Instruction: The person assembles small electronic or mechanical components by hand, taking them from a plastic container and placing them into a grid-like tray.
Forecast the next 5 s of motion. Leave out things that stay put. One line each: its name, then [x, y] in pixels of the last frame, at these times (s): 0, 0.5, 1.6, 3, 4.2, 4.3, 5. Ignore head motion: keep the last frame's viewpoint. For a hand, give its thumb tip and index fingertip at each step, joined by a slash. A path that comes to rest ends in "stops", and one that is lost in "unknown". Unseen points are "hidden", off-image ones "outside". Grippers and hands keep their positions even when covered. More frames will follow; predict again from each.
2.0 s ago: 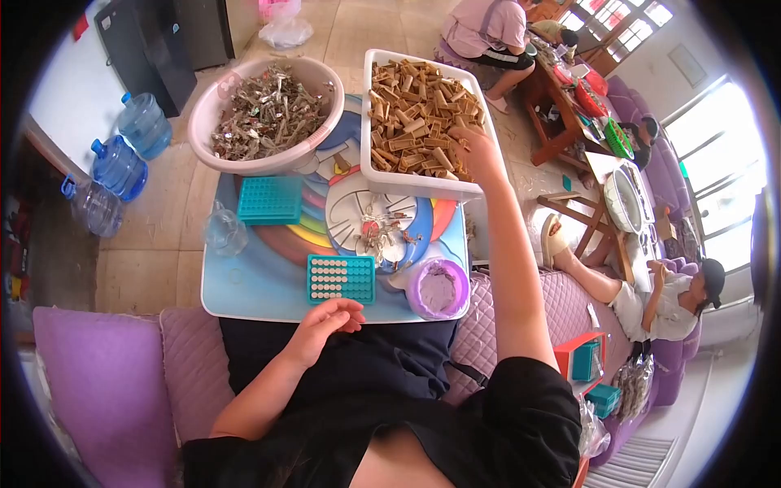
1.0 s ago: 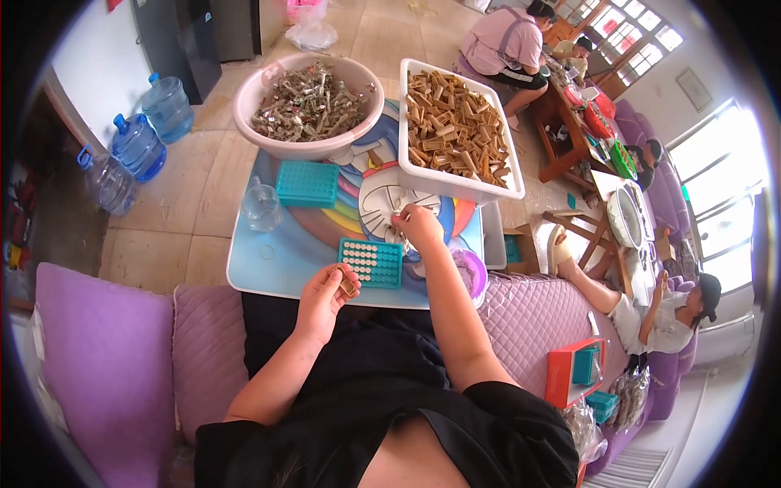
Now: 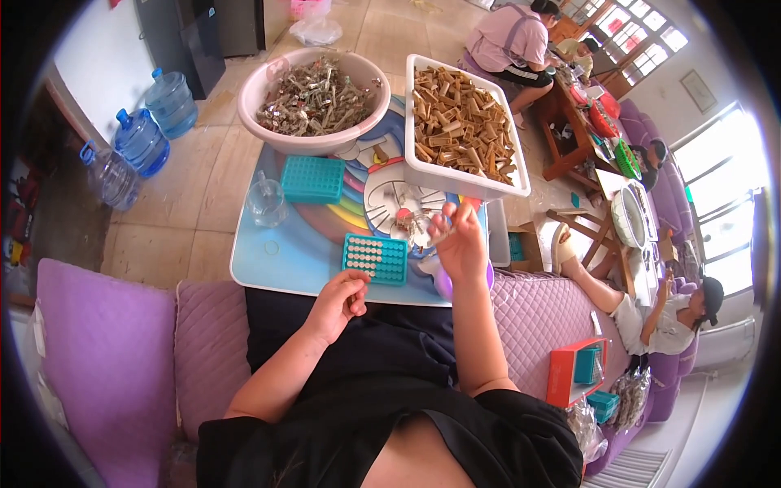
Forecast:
brown plastic shell half: hidden hidden [354, 292] [380, 289] [374, 290] [373, 291] [351, 279]
small metal electronic component: [434, 228] [401, 312] hidden [383, 295] [376, 295] [375, 296] [355, 282]
left hand: [357, 283]/[367, 279] [374, 285]/[388, 290] [378, 295]/[373, 282] [379, 300]/[384, 277] [363, 285]/[361, 278] [365, 288]/[361, 281] [356, 285]/[348, 274]
right hand: [465, 218]/[461, 222] [422, 342]/[425, 338] [390, 311]/[393, 288] [388, 299]/[391, 293] [381, 306]/[382, 273] [380, 307]/[381, 274] [381, 258]/[383, 246]

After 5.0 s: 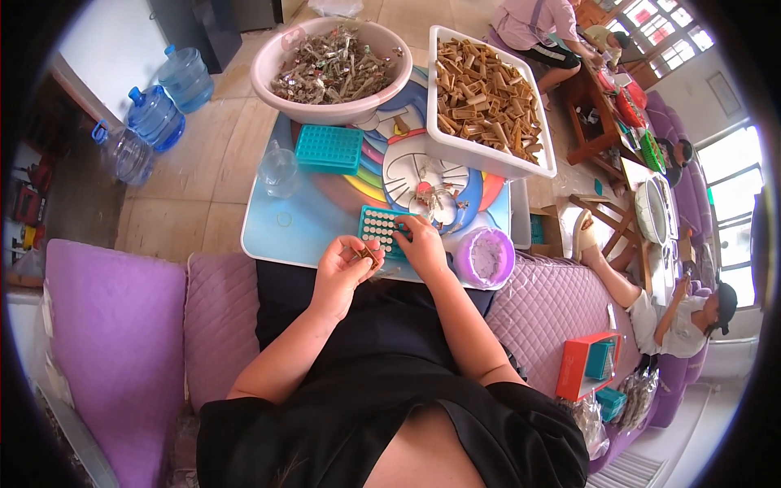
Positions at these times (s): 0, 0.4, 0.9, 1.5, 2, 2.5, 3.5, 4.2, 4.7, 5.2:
brown plastic shell half: [365, 254] [365, 254] [378, 260] [381, 263] [375, 270] [372, 261] [374, 257] [375, 252] [365, 249] [376, 247]
small metal electronic component: [369, 257] [369, 258] [379, 265] [382, 269] [377, 275] [373, 266] hidden [375, 254] [368, 253] [376, 250]
brown plastic shell half: hidden hidden hidden hidden hidden hidden hidden [472, 102] [475, 101] [388, 239]
silver button cell: hidden [398, 232] [386, 245] [388, 243] hidden hidden hidden hidden hidden hidden
left hand: [369, 260]/[361, 248] [366, 257]/[363, 248] [371, 252]/[377, 237] [376, 255]/[383, 238] [369, 253]/[380, 244] [367, 250]/[377, 241] [382, 261]/[384, 238] [363, 244]/[373, 231] [353, 242]/[360, 228] [362, 246]/[367, 227]
right hand: [398, 233]/[400, 221] [400, 235]/[401, 229] [392, 250]/[396, 243] [394, 257]/[397, 248] [388, 259]/[388, 247] [402, 226]/[401, 217] [387, 251]/[394, 238] [468, 117]/[467, 113] [466, 124]/[468, 114] [393, 251]/[396, 233]

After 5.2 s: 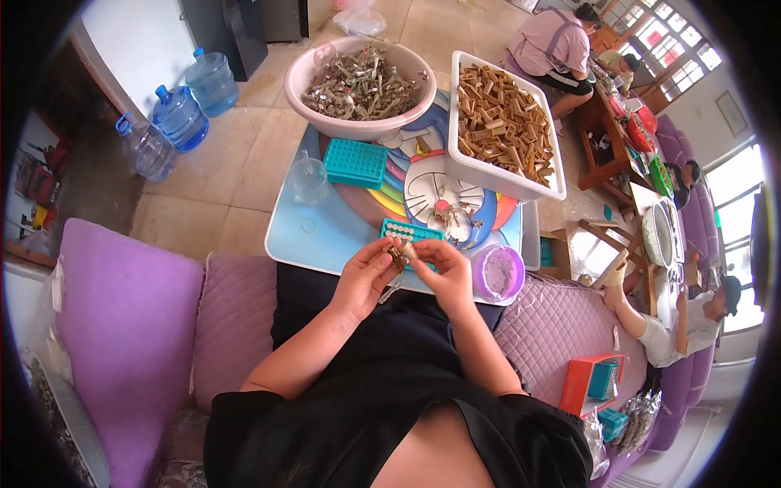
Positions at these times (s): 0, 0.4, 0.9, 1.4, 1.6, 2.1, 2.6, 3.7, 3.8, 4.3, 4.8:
brown plastic shell half: [397, 257] [394, 255] [395, 261] [404, 269] [404, 267] [407, 279] hidden [392, 271] [393, 272] [392, 273] [410, 279]
brown plastic shell half: [409, 250] [397, 252] [395, 259] [405, 267] [405, 265] [409, 277] hidden [393, 269] [394, 270] [392, 270] [411, 276]
left hand: [384, 255]/[389, 238] [389, 261]/[390, 240] [401, 269]/[403, 245] [412, 278]/[410, 259] [409, 270]/[409, 254] [407, 288]/[410, 263] [417, 283]/[418, 266] [407, 271]/[402, 286] [408, 271]/[402, 286] [407, 271]/[401, 286] [418, 286]/[428, 271]
right hand: [413, 261]/[416, 245] [403, 269]/[410, 253] [396, 279]/[398, 261] [396, 281]/[397, 253] [412, 264]/[407, 241] [412, 288]/[417, 261] [424, 277]/[417, 259] [486, 270]/[487, 264] [486, 270]/[487, 265] [491, 270]/[490, 261] [475, 275]/[475, 269]

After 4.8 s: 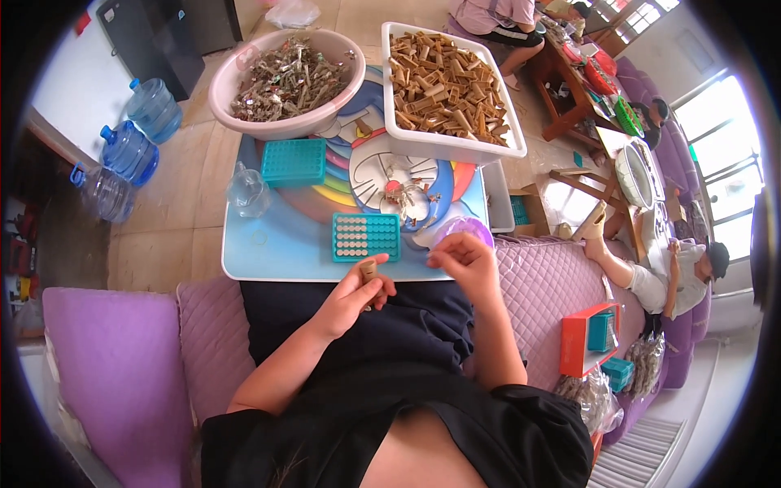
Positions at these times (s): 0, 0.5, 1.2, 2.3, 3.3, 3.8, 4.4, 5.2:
brown plastic shell half: hidden hidden hidden hidden [374, 213] [348, 265] [353, 274] [348, 261]
small metal electronic component: hidden hidden hidden hidden hidden [386, 190] [435, 144] [363, 264]
left hand: [377, 280]/[387, 260] [383, 286]/[393, 269] [380, 281]/[387, 260] [363, 270]/[371, 264] [351, 255]/[348, 234] [335, 254]/[343, 241] [347, 259]/[354, 255] [342, 257]/[347, 258]
right hand: [437, 256]/[436, 250] [389, 279]/[392, 272] [388, 275]/[389, 267] [514, 198]/[514, 199] [395, 204]/[396, 200] [393, 188]/[388, 185] [436, 143]/[436, 141] [361, 277]/[367, 264]

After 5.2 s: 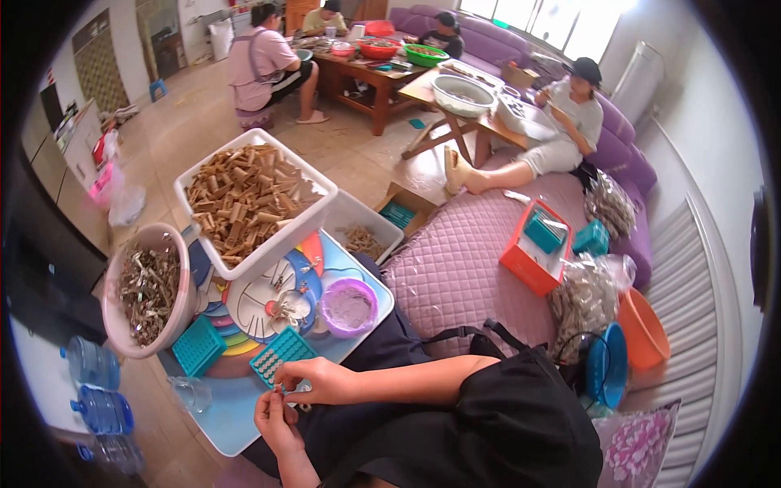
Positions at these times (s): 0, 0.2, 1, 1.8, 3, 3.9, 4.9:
brown plastic shell half: [278, 393] [282, 397] [299, 415] [306, 411] [293, 404] [262, 378] [250, 374]
small metal electronic component: [282, 390] [287, 394] [309, 411] [310, 412] [298, 406] [268, 381] [254, 375]
left hand: [271, 393]/[277, 391] [267, 395]/[277, 391] [297, 417]/[287, 403] [313, 416]/[294, 400] [290, 408]/[280, 400] [269, 383]/[254, 385] [241, 373]/[239, 362]
right hand: [288, 400]/[285, 388] [287, 406]/[281, 391] [319, 407]/[313, 398] [317, 411]/[319, 408] [313, 410]/[293, 394] [291, 388]/[271, 363] [292, 346]/[286, 336]

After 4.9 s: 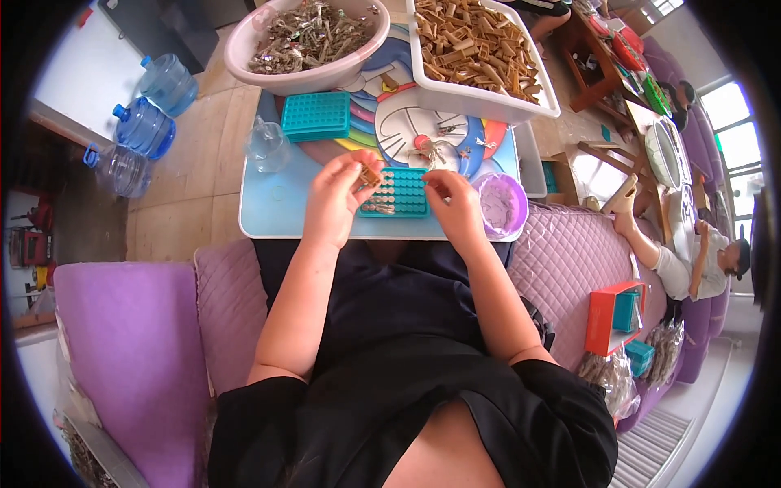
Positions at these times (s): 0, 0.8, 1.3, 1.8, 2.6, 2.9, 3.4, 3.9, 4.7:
brown plastic shell half: [369, 176] [354, 203] [350, 207] [386, 207] [391, 222] [371, 218] [365, 216] [381, 217] [383, 208]
small metal electronic component: [371, 179] [358, 208] [354, 211] [386, 214] [393, 228] [373, 226] [367, 223] [381, 223] [387, 206]
silver button cell: hidden hidden [386, 176] [392, 192] [391, 207] hidden hidden hidden hidden
left hand: [360, 167]/[367, 157] [345, 193]/[354, 182] [344, 195]/[351, 183] [372, 199]/[377, 183] [387, 210]/[395, 197] [363, 203]/[372, 194] [359, 202]/[366, 193] [373, 205]/[377, 192] [393, 213]/[393, 185]
right hand: [424, 188]/[426, 176] [393, 180]/[393, 172] [390, 179]/[390, 179] [400, 196]/[401, 184] [400, 210]/[398, 190] [403, 191]/[402, 176] [394, 191]/[393, 184] [388, 203]/[390, 192] [396, 202]/[395, 179]

